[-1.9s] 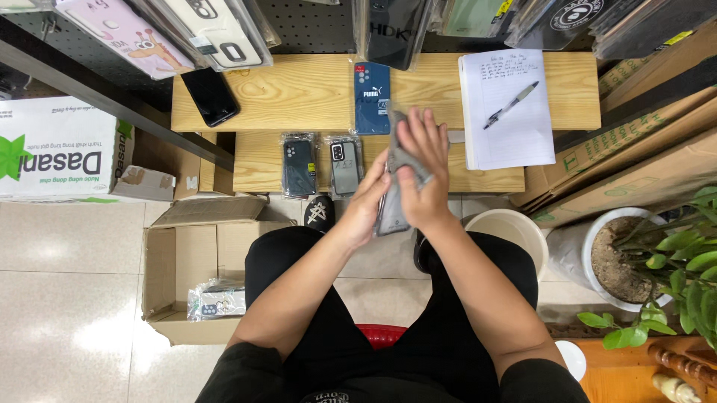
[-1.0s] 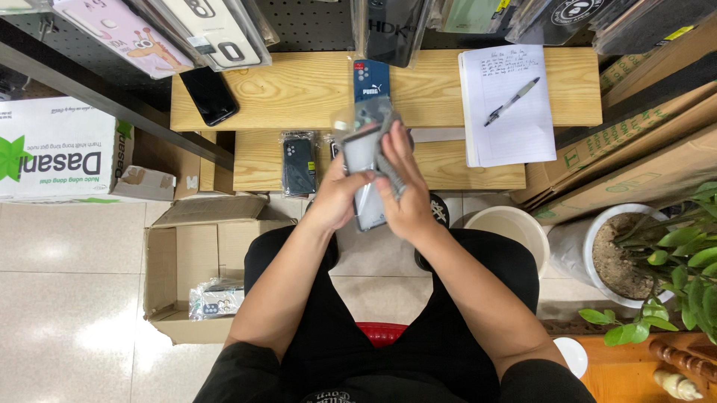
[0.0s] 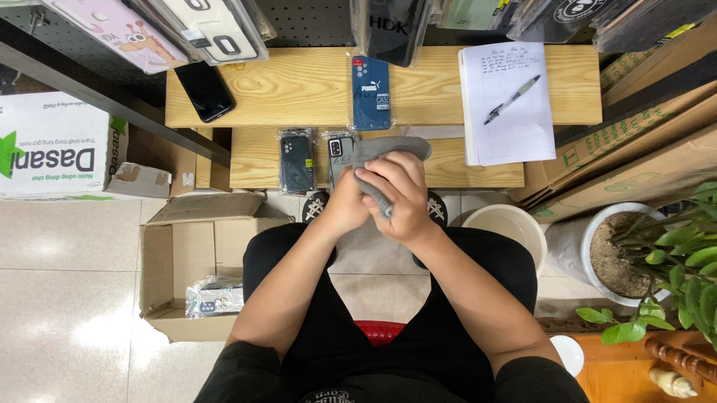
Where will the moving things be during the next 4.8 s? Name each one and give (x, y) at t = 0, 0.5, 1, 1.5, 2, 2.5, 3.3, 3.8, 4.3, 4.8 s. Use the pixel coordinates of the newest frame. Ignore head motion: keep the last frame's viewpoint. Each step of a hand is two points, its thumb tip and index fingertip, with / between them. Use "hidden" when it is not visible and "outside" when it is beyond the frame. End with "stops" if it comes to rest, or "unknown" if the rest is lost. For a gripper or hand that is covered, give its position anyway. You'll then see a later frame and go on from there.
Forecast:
clear phone case in plastic sleeve marked 53: (377, 189) (377, 186) (375, 207) (375, 209) (376, 211) (374, 200) (382, 213) (380, 210) (377, 222) (372, 215)
gray cleaning cloth: (389, 162) (407, 157) (390, 154) (388, 161) (391, 160) (404, 161) (400, 154) (420, 142) (387, 163) (394, 159)
left hand: (386, 190)/(395, 182) (383, 183)/(388, 158) (394, 181)/(404, 172) (385, 183)/(399, 180) (386, 187)/(397, 185) (380, 179)/(382, 158) (384, 197)/(391, 147) (380, 190)/(387, 145) (385, 196)/(397, 165) (368, 195)/(371, 154)
right hand: (363, 202)/(357, 175) (410, 170)/(399, 152) (374, 206)/(360, 161) (371, 216)/(355, 181) (381, 204)/(361, 177) (416, 177)/(389, 158) (395, 167)/(397, 132) (403, 179)/(394, 145) (359, 210)/(345, 179) (396, 190)/(380, 168)

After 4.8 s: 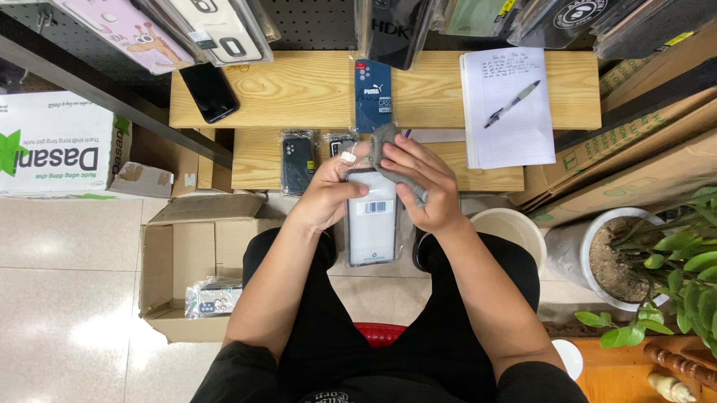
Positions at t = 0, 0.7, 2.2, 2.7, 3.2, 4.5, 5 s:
clear phone case in plastic sleeve marked 53: (372, 215) (374, 215) (374, 223) (385, 211) (371, 194) (353, 170) (384, 196)
gray cleaning cloth: (394, 159) (381, 157) (381, 167) (416, 144) (429, 149) (380, 181) (429, 142)
left hand: (369, 194)/(371, 154) (379, 192)/(390, 166) (387, 190)/(400, 158) (388, 204)/(397, 153) (370, 184)/(370, 127) (346, 136)/(350, 132) (391, 163)/(392, 161)
right hand: (397, 189)/(381, 168) (379, 198)/(360, 169) (371, 214)/(352, 168) (414, 146)/(404, 132) (427, 158)/(430, 148) (375, 198)/(370, 164) (428, 140)/(431, 143)

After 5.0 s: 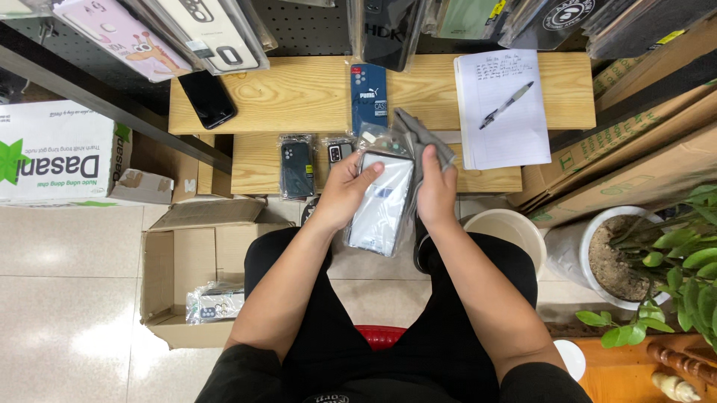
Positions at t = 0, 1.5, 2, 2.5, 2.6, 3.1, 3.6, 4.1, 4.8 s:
clear phone case in plastic sleeve marked 53: (380, 199) (373, 210) (351, 180) (346, 169) (334, 163) (346, 154) (382, 211) (365, 176) (373, 170)
gray cleaning cloth: (423, 146) (395, 157) (404, 167) (390, 201) (391, 192) (353, 197) (397, 157) (428, 164) (388, 174)
left hand: (387, 166)/(387, 165) (371, 191)/(382, 166) (337, 148)/(340, 110) (327, 148)/(351, 119) (309, 136)/(335, 111) (322, 141)/(349, 119) (392, 169)/(414, 171) (360, 147)/(371, 144) (368, 164)/(363, 131)
right hand: (422, 143)/(426, 147) (397, 175)/(383, 154) (406, 156)/(405, 162) (377, 175)/(371, 186) (407, 169)/(396, 179) (327, 250)/(322, 199) (388, 184)/(385, 138) (449, 144)/(443, 144) (398, 194)/(384, 148)

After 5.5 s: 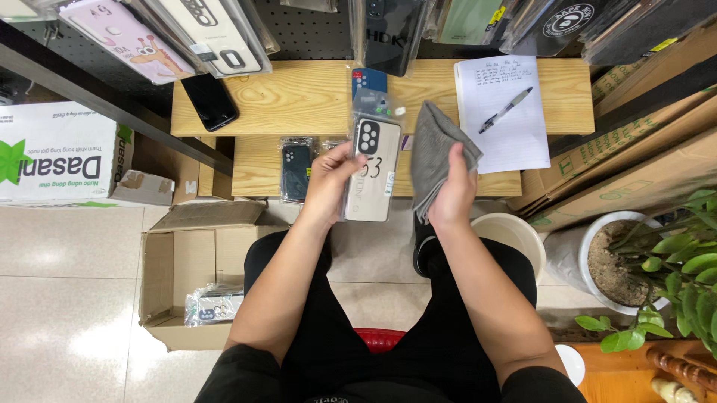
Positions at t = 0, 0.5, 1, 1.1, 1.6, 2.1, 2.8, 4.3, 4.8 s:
clear phone case in plastic sleeve marked 53: (373, 168) (384, 151) (378, 138) (363, 138) (321, 129) (389, 219) (317, 124) (339, 129) (355, 152)
gray cleaning cloth: (437, 154) (392, 159) (385, 171) (370, 182) (375, 196) (411, 152) (343, 198) (371, 203) (433, 154)
left hand: (372, 165)/(371, 146) (365, 153)/(383, 131) (343, 155)/(370, 134) (329, 148)/(350, 128) (300, 128)/(296, 100) (386, 174)/(408, 155) (303, 139)/(288, 106) (350, 146)/(336, 138) (359, 154)/(355, 133)
right hand: (454, 142)/(455, 143) (370, 196)/(368, 160) (354, 210)/(346, 174) (341, 222)/(330, 189) (399, 187)/(407, 187) (371, 199)/(385, 143) (335, 245)/(321, 214) (386, 185)/(384, 187) (444, 175)/(438, 139)

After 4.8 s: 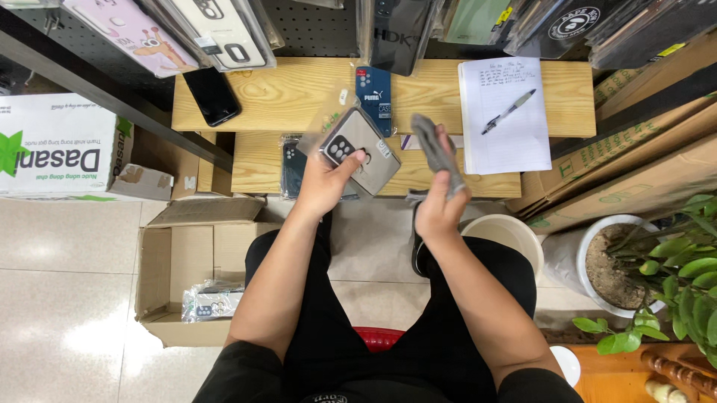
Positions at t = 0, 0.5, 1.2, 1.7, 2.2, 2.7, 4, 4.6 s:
clear phone case in plastic sleeve marked 53: (358, 151) (371, 199) (373, 189) (375, 227) (372, 230) (376, 205) (375, 204) (384, 214)
gray cleaning cloth: (437, 154) (392, 158) (417, 169) (397, 166) (403, 173) (424, 171) (400, 168) (419, 161)
left hand: (362, 153)/(359, 131) (391, 183)/(390, 170) (382, 190)/(385, 163) (401, 209)/(413, 167) (394, 206)/(413, 177) (378, 195)/(382, 136) (378, 196)/(384, 143) (383, 213)/(394, 149)
right hand: (447, 176)/(442, 139) (388, 203)/(375, 164) (424, 179)/(407, 155) (371, 224)/(361, 177) (372, 224)/(355, 184) (437, 175)/(424, 162) (409, 187)/(394, 151) (417, 154)/(410, 152)

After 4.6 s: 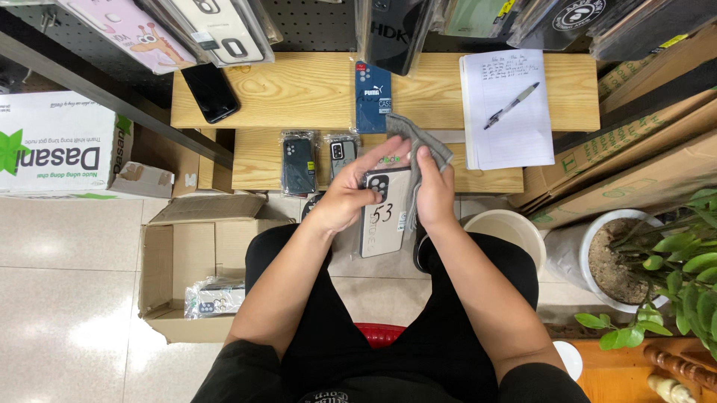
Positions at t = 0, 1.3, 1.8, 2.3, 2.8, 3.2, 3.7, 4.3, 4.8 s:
clear phone case in plastic sleeve marked 53: (384, 210) (322, 141) (333, 136) (382, 179) (314, 125) (339, 123) (349, 124) (342, 119) (340, 129)
gray cleaning cloth: (420, 157) (379, 187) (391, 183) (398, 147) (349, 192) (399, 184) (397, 188) (388, 191) (386, 176)
left hand: (384, 209)/(395, 145) (290, 116)/(295, 111) (315, 127)/(328, 103) (372, 150)/(397, 140) (276, 112)/(309, 95) (341, 136)/(340, 113) (362, 135)/(367, 133) (359, 135)/(357, 130) (324, 131)/(355, 110)
right hand: (418, 149)/(410, 148) (379, 191)/(365, 173) (412, 171)/(405, 171) (372, 192)/(367, 143) (346, 224)/(329, 204) (427, 156)/(411, 160) (408, 166)/(397, 157) (400, 175)/(394, 171) (368, 223)/(351, 183)

